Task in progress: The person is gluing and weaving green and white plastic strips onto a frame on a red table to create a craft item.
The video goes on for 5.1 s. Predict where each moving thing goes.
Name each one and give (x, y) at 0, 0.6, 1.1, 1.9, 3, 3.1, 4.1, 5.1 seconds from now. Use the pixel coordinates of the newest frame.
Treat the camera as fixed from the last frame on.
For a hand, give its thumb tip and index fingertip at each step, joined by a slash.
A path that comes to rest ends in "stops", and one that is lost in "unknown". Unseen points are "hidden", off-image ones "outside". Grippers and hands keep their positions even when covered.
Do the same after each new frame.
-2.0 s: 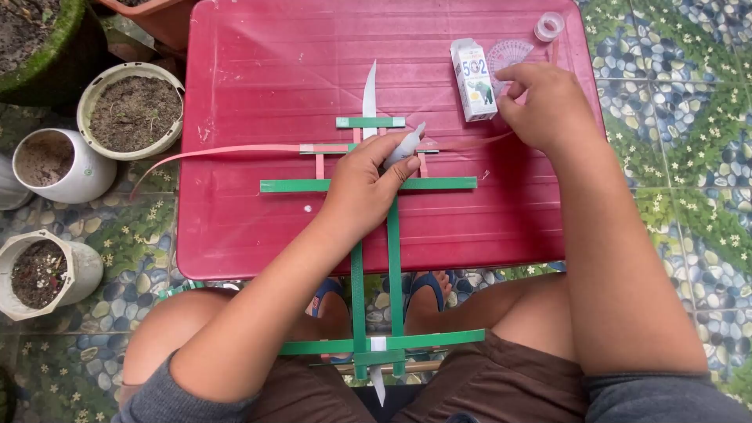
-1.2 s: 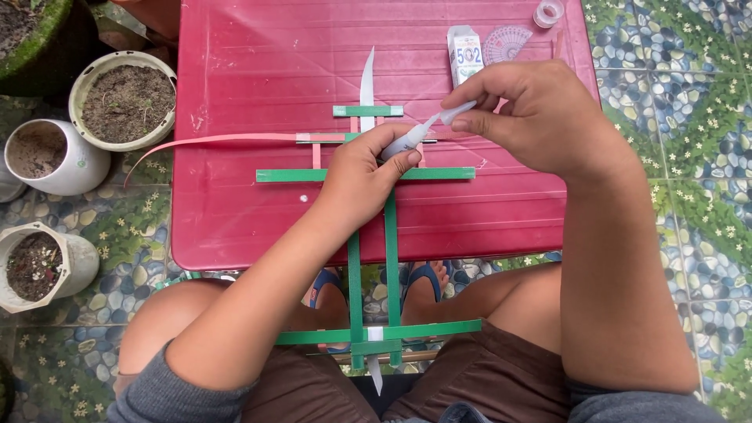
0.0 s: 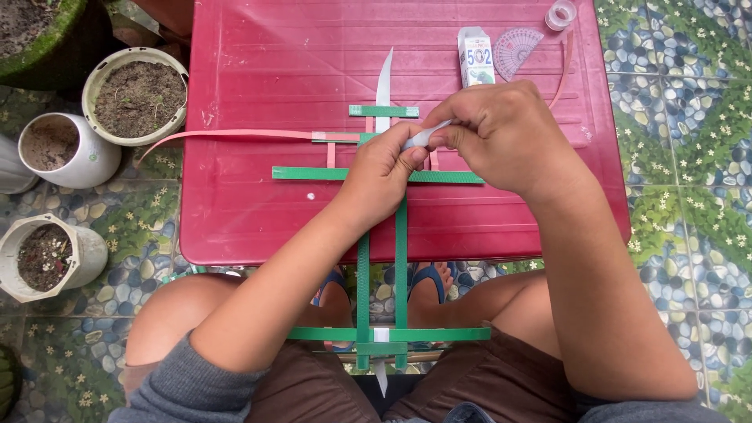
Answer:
green, white and pink plastic strip frame: (383, 220) (383, 220) (383, 220) (383, 220) (383, 220) (383, 220) (380, 228) (398, 231)
small white glue bottle: (414, 141) (420, 141) (523, 41) (558, 42) (563, 46) stops
translucent pointed glue cap: (436, 129) (439, 128) (558, 22) (578, 20) (584, 24) stops
left hand: (425, 146)/(430, 145) (433, 149)/(434, 136) (429, 155)/(431, 132) (430, 155)/(437, 136) (430, 155)/(437, 135) (431, 156)/(436, 136) (322, 130)/(313, 124) (346, 137)/(342, 132)
right hand: (431, 130)/(427, 123) (429, 141)/(424, 126) (550, 35)/(543, 29) (566, 46)/(567, 41) (632, 64)/(637, 39) (577, 96)/(566, 87) (436, 190)/(440, 160) (495, 161)/(485, 146)

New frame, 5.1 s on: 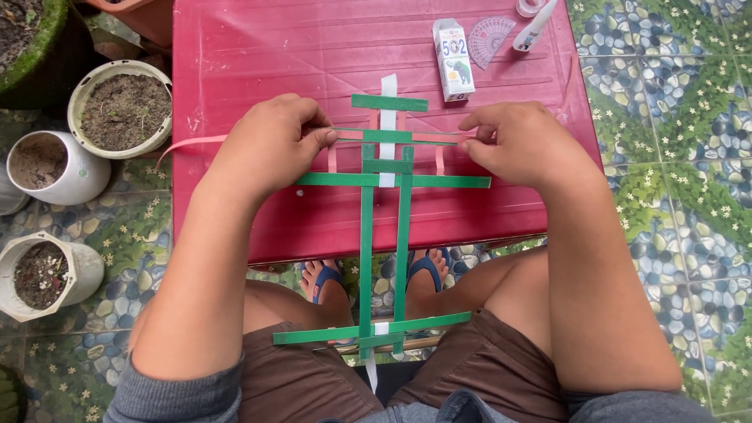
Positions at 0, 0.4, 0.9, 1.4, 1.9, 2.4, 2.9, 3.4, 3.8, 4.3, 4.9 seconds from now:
left hand: (329, 133)/(325, 129) (340, 129)/(337, 121) (326, 121)/(339, 124) (311, 120)/(316, 130) (334, 139)/(306, 133) (333, 135)/(304, 133) (341, 131)/(326, 132) (334, 130)/(323, 130) (339, 129)/(324, 136) (323, 110)/(306, 102) (376, 282)/(376, 247)
right hand: (475, 147)/(465, 133) (496, 142)/(478, 137) (478, 146)/(486, 159) (489, 145)/(494, 159) (489, 144)/(496, 162) (485, 144)/(493, 158) (491, 143)/(490, 163) (504, 147)/(482, 154) (501, 145)/(486, 155) (506, 146)/(490, 161) (519, 152)/(503, 170)

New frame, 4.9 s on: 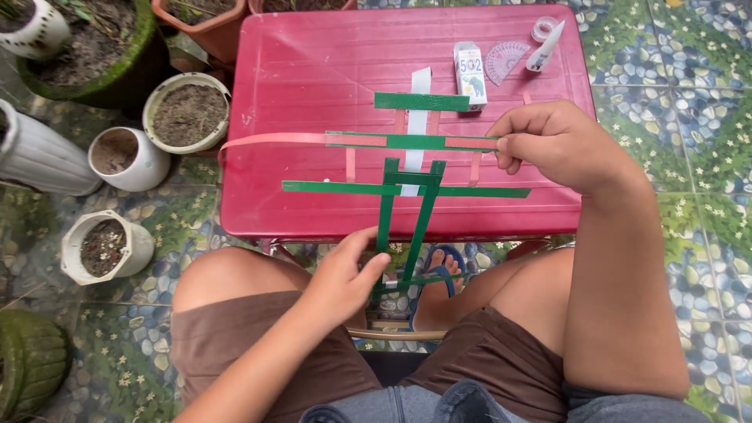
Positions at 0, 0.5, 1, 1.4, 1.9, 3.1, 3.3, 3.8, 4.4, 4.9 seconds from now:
green, white and pink plastic strip frame: (407, 208) (302, 165) (334, 54) (397, 68) (384, 100) (394, 95) (393, 94) (391, 83) (394, 95) (392, 112)
left hand: (383, 255)/(386, 228) (227, 184)/(244, 170) outside (442, 41)/(415, 39) (420, 92)/(397, 87) (364, 173)/(368, 133) (366, 175)/(367, 127) (358, 152)/(360, 116) (349, 155)/(364, 133) (341, 171)/(354, 157)
right hand: (511, 146)/(497, 160) (557, 140)/(526, 138) (472, 169)/(433, 138) (414, 162)/(411, 166) (394, 184)/(388, 189) (437, 177)/(450, 182) (455, 147)/(459, 145) (456, 147)/(447, 119) (445, 150)/(438, 123) (435, 166)/(432, 154)

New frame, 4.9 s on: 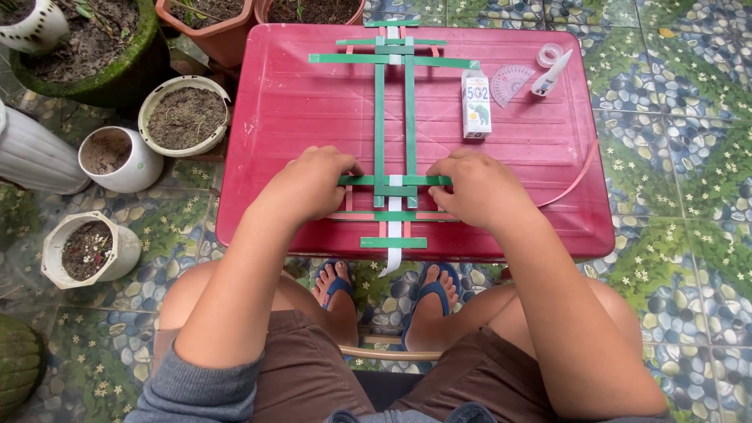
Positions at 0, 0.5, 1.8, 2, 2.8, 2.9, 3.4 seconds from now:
white 502 glue box: (476, 103) (476, 103) (528, 145) (527, 151) (530, 146) (531, 143) (543, 137)
left hand: (340, 189)/(354, 176) (356, 203)/(360, 179) (345, 176)/(342, 152) (326, 147)/(321, 128) (333, 149)/(330, 133) stops
right hand: (437, 189)/(433, 177) (451, 154)/(456, 149) (528, 182)/(559, 168) (520, 153)/(548, 129) (507, 134)/(531, 117) (513, 150)/(540, 129) (539, 125)/(572, 111)

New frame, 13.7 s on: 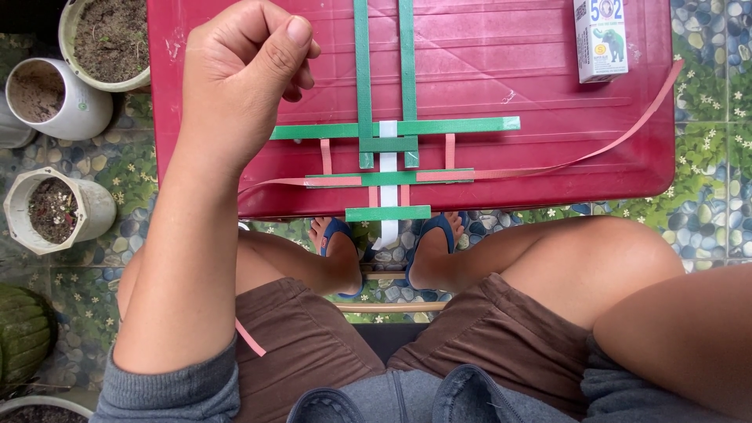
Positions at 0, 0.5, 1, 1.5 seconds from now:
left hand: (304, 24)/(309, 57) (306, 26)/(310, 58) (304, 28)/(304, 60) (310, 83)/(303, 90)

